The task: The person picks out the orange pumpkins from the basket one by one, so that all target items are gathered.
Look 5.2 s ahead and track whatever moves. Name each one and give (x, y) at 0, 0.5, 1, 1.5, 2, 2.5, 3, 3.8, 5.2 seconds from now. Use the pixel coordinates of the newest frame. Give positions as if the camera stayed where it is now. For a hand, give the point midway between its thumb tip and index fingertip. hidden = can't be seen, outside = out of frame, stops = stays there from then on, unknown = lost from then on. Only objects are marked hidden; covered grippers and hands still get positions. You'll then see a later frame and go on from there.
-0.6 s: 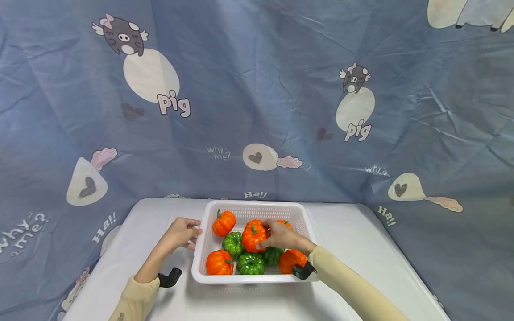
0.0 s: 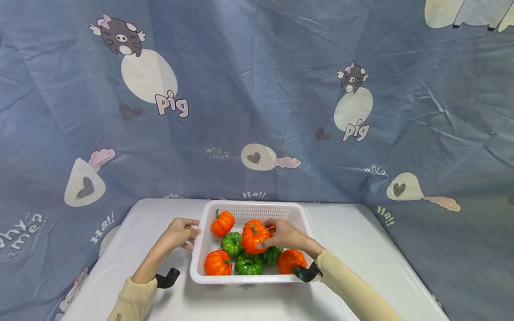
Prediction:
orange toy pumpkin: (255, 237) (297, 236) (340, 222) (336, 230) stops
right hand: (254, 236) (295, 233) (339, 222) (336, 229) (340, 229) (328, 225) (305, 238) (285, 256) (281, 256)

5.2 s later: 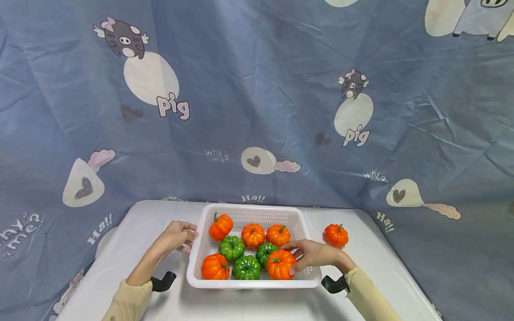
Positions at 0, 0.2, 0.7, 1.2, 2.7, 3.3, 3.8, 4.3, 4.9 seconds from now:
orange toy pumpkin: (281, 265) (282, 265) (285, 259) (339, 228) (359, 241) stops
right hand: (279, 261) (281, 261) (286, 254) (339, 228) (362, 233) (319, 227) (296, 227) (279, 229) (274, 240)

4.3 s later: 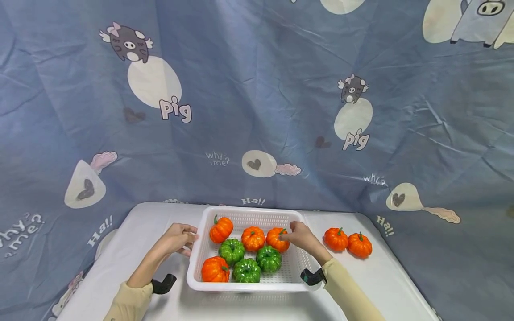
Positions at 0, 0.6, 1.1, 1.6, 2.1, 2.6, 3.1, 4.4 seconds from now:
orange toy pumpkin: (278, 240) (277, 240) (278, 234) (290, 238) (311, 239) (352, 251) (351, 258) (351, 260)
right hand: (279, 231) (274, 243) (273, 235) (288, 236) (311, 237) (351, 248) (350, 256) (295, 224)

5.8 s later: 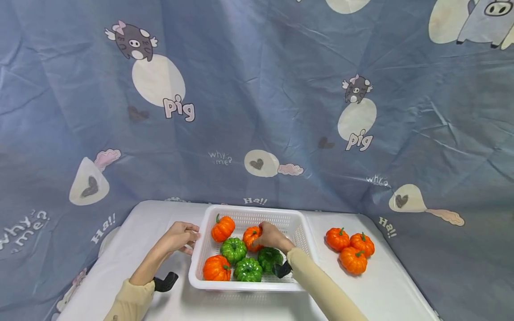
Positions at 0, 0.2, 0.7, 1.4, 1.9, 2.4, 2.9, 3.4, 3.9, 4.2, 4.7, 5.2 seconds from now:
orange toy pumpkin: (254, 239) (255, 238) (264, 223) (292, 238) (356, 235) (385, 258) (380, 265) stops
right hand: (250, 240) (251, 237) (261, 221) (289, 234) (354, 233) (383, 254) (378, 263) (376, 247) (351, 227) (337, 227) (292, 225) (239, 219)

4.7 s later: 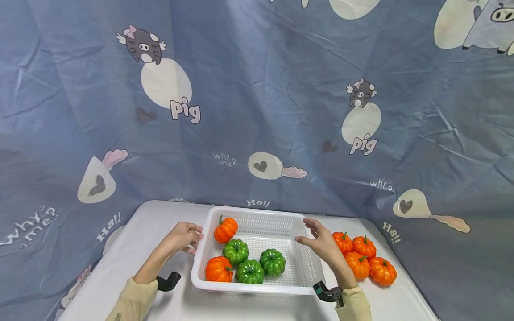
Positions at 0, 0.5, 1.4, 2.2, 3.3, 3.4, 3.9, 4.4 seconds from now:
orange toy pumpkin: (226, 230) (226, 230) (226, 233) (249, 233) (349, 259) (359, 266) (375, 284) (372, 286)
right hand: (294, 227) (241, 220) (222, 235) (246, 232) (348, 259) (357, 267) (376, 287) (371, 289)

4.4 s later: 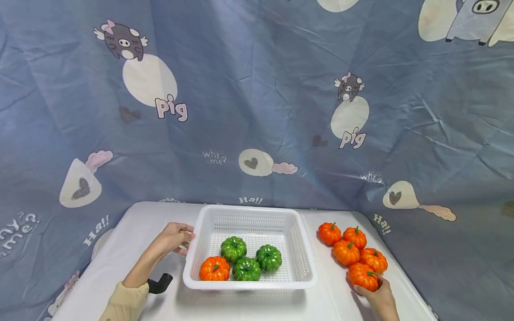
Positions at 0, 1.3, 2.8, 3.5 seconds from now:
right hand: (363, 281) (292, 232) (210, 269) unknown

